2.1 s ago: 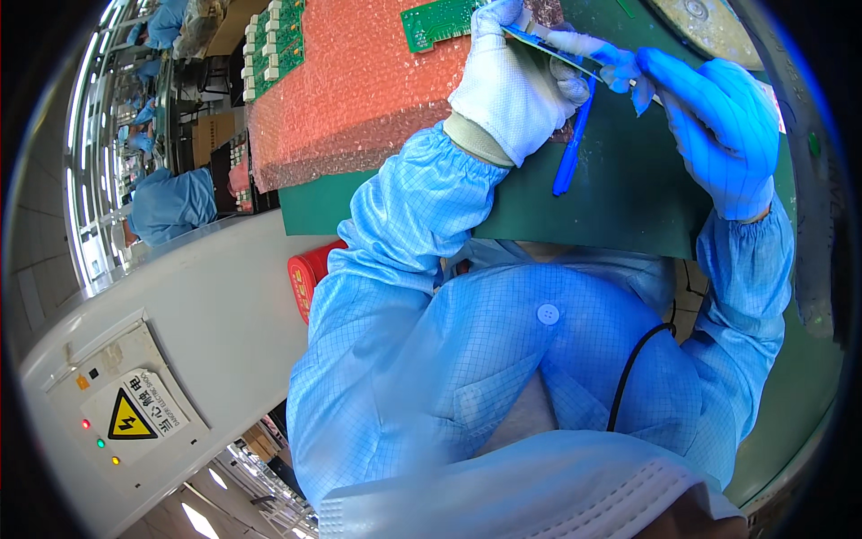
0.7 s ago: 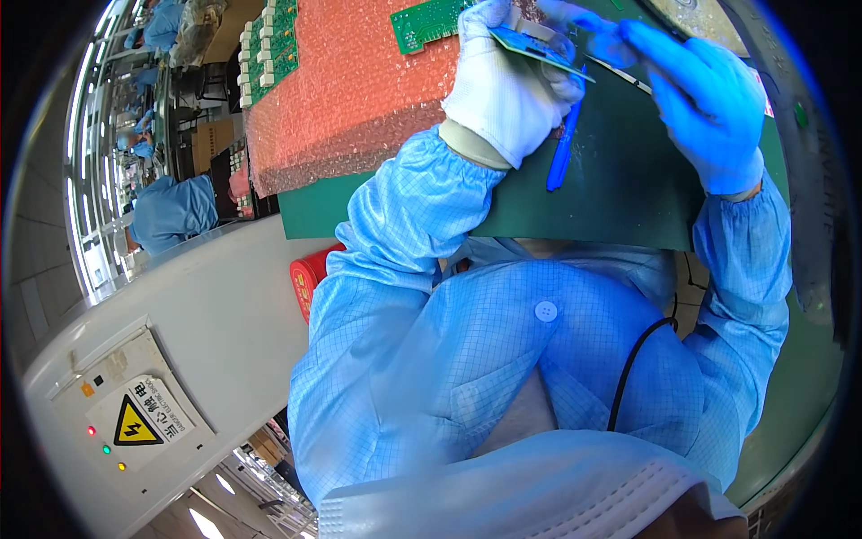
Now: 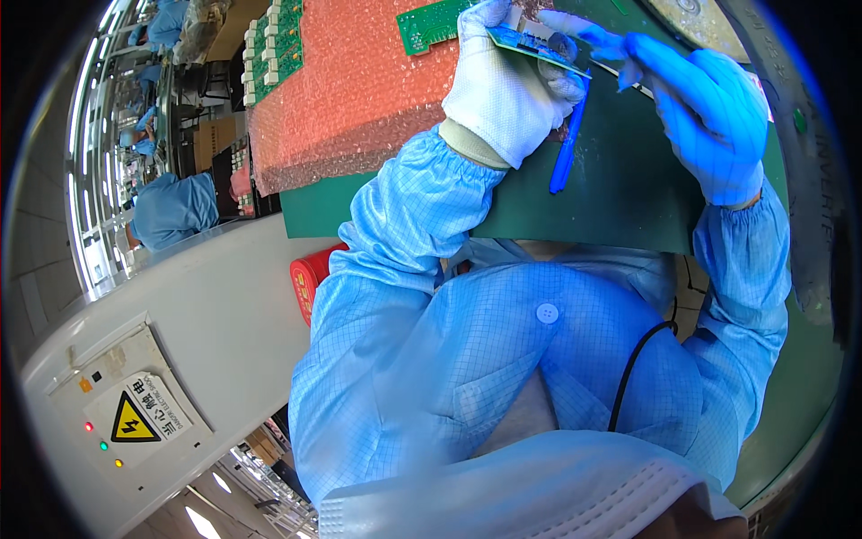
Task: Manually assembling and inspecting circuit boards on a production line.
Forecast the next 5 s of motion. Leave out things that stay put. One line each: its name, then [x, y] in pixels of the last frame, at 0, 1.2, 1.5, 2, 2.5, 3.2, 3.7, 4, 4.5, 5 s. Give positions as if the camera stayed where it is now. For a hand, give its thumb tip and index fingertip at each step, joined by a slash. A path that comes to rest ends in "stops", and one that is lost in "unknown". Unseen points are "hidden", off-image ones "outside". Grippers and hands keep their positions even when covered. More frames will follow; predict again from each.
green circuit board with white connectors: [540, 49] [540, 53] [541, 52] [544, 47] [539, 50] [537, 50] [536, 43] [532, 40] [529, 39] [525, 37]
cloth-wrapped cleaning brush: [613, 49] [598, 67] [597, 65] [607, 55] [594, 67] [600, 67] [608, 51] stops
left hand: outside/[572, 26] [501, 4]/[545, 30] [501, 3]/[531, 40] outside/[557, 35] [497, 4]/[520, 37] [487, 1]/[530, 30] outside/[526, 22] outside/[515, 21] outside/[520, 22] outside/[506, 24]
right hand: [655, 75]/[631, 37] [636, 87]/[612, 48] [632, 85]/[608, 46] [642, 81]/[625, 39] [636, 84]/[612, 46] [645, 87]/[619, 54] [635, 77]/[618, 39] [642, 83]/[625, 40] [644, 90]/[621, 49] [649, 78]/[627, 43]

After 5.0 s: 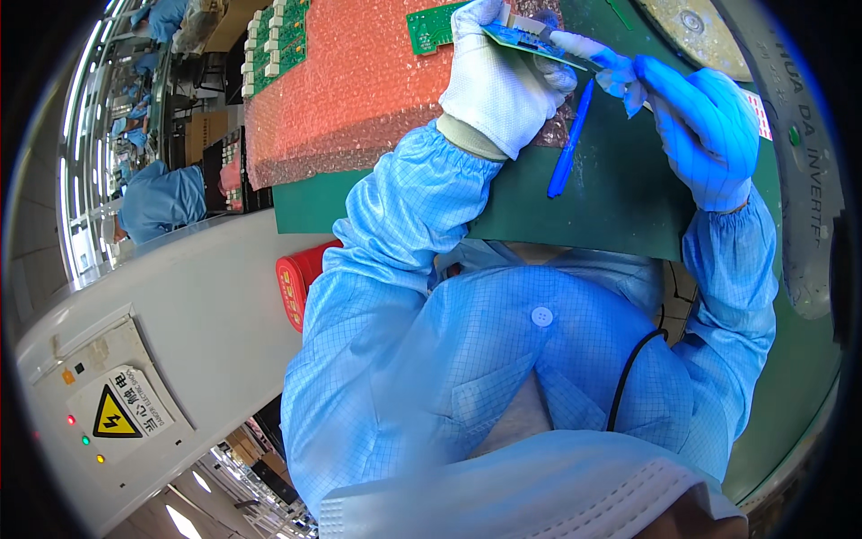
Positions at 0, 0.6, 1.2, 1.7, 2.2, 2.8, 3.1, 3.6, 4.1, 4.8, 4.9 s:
green circuit board with white connectors: [536, 44] [540, 47] [537, 48] [478, 37] [506, 60] [505, 56] [500, 46] [535, 42] [536, 41] [544, 39] [544, 38]
cloth-wrapped cleaning brush: [617, 69] [613, 70] [615, 68] [649, 31] [618, 50] [619, 43] [628, 31] [615, 57] [615, 59] [609, 64] [608, 62]
left hand: outside/[520, 30] [490, 1]/[531, 34] outside/[523, 32] [594, 82]/outside [356, 19]/outside [381, 19]/[502, 5] [586, 66]/outside outside/[549, 19] [484, 0]/[534, 18] outside/[535, 28] outside/[524, 26]
right hand: [653, 92]/[635, 57] [649, 93]/[632, 61] [655, 94]/[643, 57] [679, 68]/[673, 28] [652, 89]/[634, 40] [653, 72]/[642, 37] [657, 71]/[643, 33] [645, 90]/[631, 48] [649, 89]/[633, 50] [650, 81]/[636, 63] [646, 81]/[634, 62]

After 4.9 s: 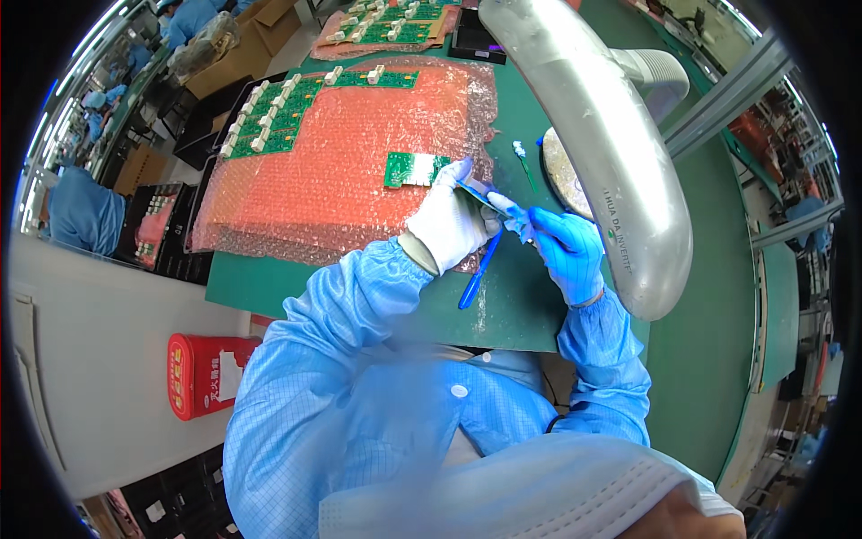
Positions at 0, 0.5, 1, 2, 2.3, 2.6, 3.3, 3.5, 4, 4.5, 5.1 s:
green circuit board with white connectors: [481, 195] [481, 194] [479, 192] [477, 190] [472, 186] [474, 184] [476, 184] [478, 179] [480, 163] [471, 164] [467, 177]
cloth-wrapped cleaning brush: [517, 216] [527, 199] [515, 200] [524, 184] [525, 190] [517, 192] [505, 198] [507, 199] [521, 191] [521, 186] [534, 187]
left hand: [459, 158]/[471, 184] [461, 155]/[473, 178] [455, 154]/[470, 178] [450, 151]/[459, 180] [447, 148]/[460, 174] [447, 147]/[460, 170] [445, 146]/[463, 172] [445, 144]/[464, 164] [463, 154]/[479, 156] [475, 174]/[477, 151] [491, 203]/[440, 132]
right hand: [540, 228]/[534, 216] [550, 214]/[545, 197] [538, 217]/[535, 201] [556, 197]/[546, 182] [549, 207]/[546, 194] [543, 210]/[540, 193] [534, 214]/[528, 194] [534, 214]/[529, 197] [548, 209]/[544, 191] [556, 198]/[550, 176] [566, 205]/[562, 182]

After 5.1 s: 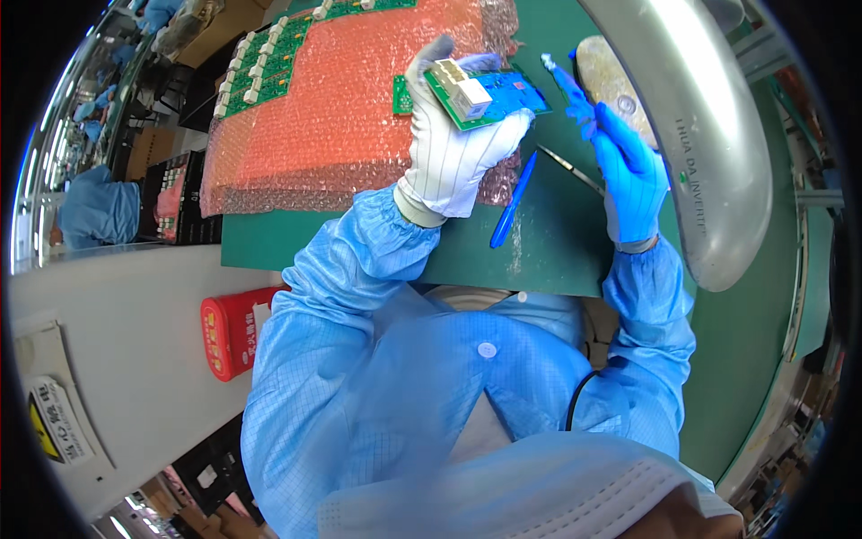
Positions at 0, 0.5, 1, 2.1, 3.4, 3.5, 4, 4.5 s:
green circuit board with white connectors: [488, 94] [478, 137] [498, 158] [444, 87] [483, 144] [479, 148] [469, 132] [491, 153]
cloth-wrapped cleaning brush: [579, 105] [592, 111] [560, 128] [583, 138] [556, 121] stops
metal tweezers: [574, 171] [574, 171] [574, 171] [574, 171] [560, 162] [556, 161] [568, 170] [599, 147]
left hand: [520, 125]/[446, 45] [520, 142]/[438, 74] [535, 164]/[495, 123] [485, 115]/[404, 47] [531, 183]/[403, 97] [528, 183]/[389, 115] [506, 151]/[501, 93] [521, 170]/[467, 91]
right hand: [612, 128]/[605, 101] [585, 157]/[579, 112] [577, 179]/[559, 144] [605, 142]/[609, 132] [574, 163]/[582, 159] [572, 160]/[581, 156] [577, 167]/[588, 164] [597, 144]/[582, 125]

